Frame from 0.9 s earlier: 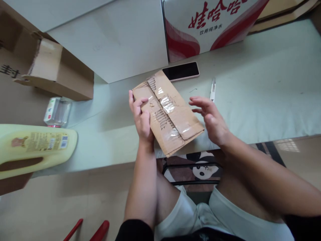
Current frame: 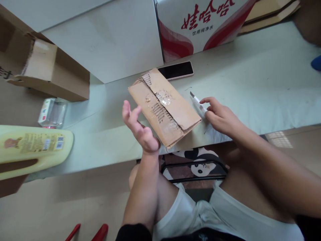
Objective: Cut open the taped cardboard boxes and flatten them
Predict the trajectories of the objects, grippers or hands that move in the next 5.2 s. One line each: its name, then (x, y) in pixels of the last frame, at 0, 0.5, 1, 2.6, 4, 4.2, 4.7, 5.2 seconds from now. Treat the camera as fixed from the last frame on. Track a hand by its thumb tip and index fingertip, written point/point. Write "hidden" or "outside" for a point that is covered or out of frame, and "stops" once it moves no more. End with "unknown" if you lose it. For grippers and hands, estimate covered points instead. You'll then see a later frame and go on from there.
taped brown cardboard box: (164, 108) (165, 103) (167, 91) (168, 90) (136, 89) (149, 90) (164, 97) (167, 96)
white utility knife: (199, 107) (225, 93) (212, 132) (262, 99) (199, 94) (199, 94) (195, 101) (195, 101)
left hand: (147, 129)/(141, 107) (181, 140)/(173, 119) (193, 124)/(177, 109) (190, 124)/(178, 109) (112, 124)/(95, 114) (119, 119)/(99, 116) (138, 116)/(137, 111) (139, 114)/(135, 107)
right hand: (206, 113)/(199, 105) (196, 128)/(212, 103) (206, 152)/(196, 140) (248, 120)/(237, 97) (194, 113)/(197, 100) (193, 113)/(196, 101) (191, 113)/(192, 101) (183, 129)/(182, 122)

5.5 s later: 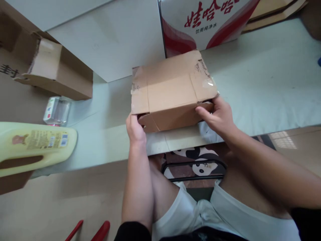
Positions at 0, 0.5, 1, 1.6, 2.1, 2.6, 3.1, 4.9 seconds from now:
taped brown cardboard box: (172, 90) (176, 100) (170, 112) (165, 103) (161, 95) (184, 75) (252, 13) (252, 13)
taped brown cardboard box: (58, 69) (58, 69) (58, 69) (58, 69) (58, 69) (58, 69) (58, 69) (101, 105)
right hand: (195, 107)/(199, 103) (210, 103)/(208, 108) (217, 99)/(212, 108) (204, 103)/(203, 110) (190, 121)/(197, 128) unknown

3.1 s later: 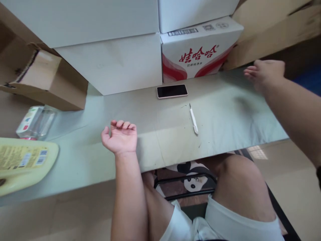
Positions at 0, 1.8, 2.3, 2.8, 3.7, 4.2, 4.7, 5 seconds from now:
taped brown cardboard box: (50, 80) (97, 120) (156, 129) (155, 128) (156, 125) (161, 126) (165, 123) (167, 119)
left hand: (102, 126)/(111, 125) (50, 169)/(60, 166) (91, 129)/(98, 116) (91, 122)/(114, 112) (119, 118)/(119, 112) (123, 125)/(123, 115) (132, 125)/(133, 112) (139, 129)/(136, 111)
right hand: (252, 67)/(249, 68) (131, 138)/(121, 143) (200, 133)/(192, 139) (205, 134)/(198, 141) (190, 132)/(181, 123) (189, 138)/(181, 124) (194, 128)/(186, 107) (198, 118)/(190, 94)

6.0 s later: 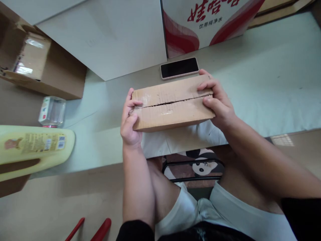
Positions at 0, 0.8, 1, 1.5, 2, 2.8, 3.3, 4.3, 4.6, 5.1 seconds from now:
white utility knife: (203, 96) (203, 96) (203, 96) (203, 96) (203, 96) (203, 96) (203, 96) (224, 72) (230, 83) (220, 109)
taped brown cardboard box: (173, 104) (173, 104) (173, 105) (172, 105) (157, 91) (178, 88) (160, 114) (167, 108) stops
left hand: (137, 116)/(140, 105) (135, 117)/(140, 106) (135, 117)/(140, 107) (135, 116)/(141, 108) (114, 114)/(116, 107) (167, 126)/(166, 129) unknown
right hand: (202, 104)/(193, 86) (204, 101)/(199, 69) (214, 100)/(199, 73) (208, 100)/(196, 74) (203, 92)/(186, 83) (212, 103)/(193, 86) (190, 121)/(175, 113) (220, 92)/(222, 84) (225, 104)/(224, 82) (230, 105)/(208, 110)

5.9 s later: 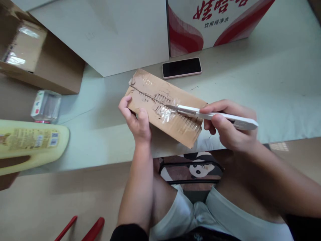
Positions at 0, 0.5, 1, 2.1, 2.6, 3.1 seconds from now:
white utility knife: (213, 116) (222, 118) (249, 89) (210, 92) stops
taped brown cardboard box: (167, 109) (167, 109) (167, 109) (149, 116) (157, 102) (152, 101)
right hand: (210, 116)/(200, 115) (212, 113)/(201, 116) (249, 91)/(230, 88) (191, 112)/(188, 122) (187, 120)/(181, 115) (187, 117)/(187, 96)

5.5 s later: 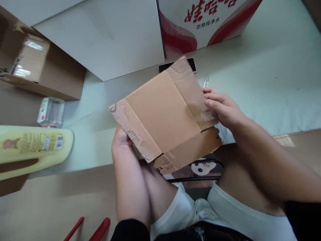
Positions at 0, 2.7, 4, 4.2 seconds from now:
taped brown cardboard box: (42, 68) (42, 68) (18, 88) (21, 86)
left hand: (136, 114)/(139, 114) (102, 105)/(117, 107) (82, 130)/(80, 144) (77, 132)/(80, 143)
right hand: (200, 102)/(200, 107) (250, 46)/(244, 40) (31, 98)/(29, 96) (49, 92)/(44, 89)

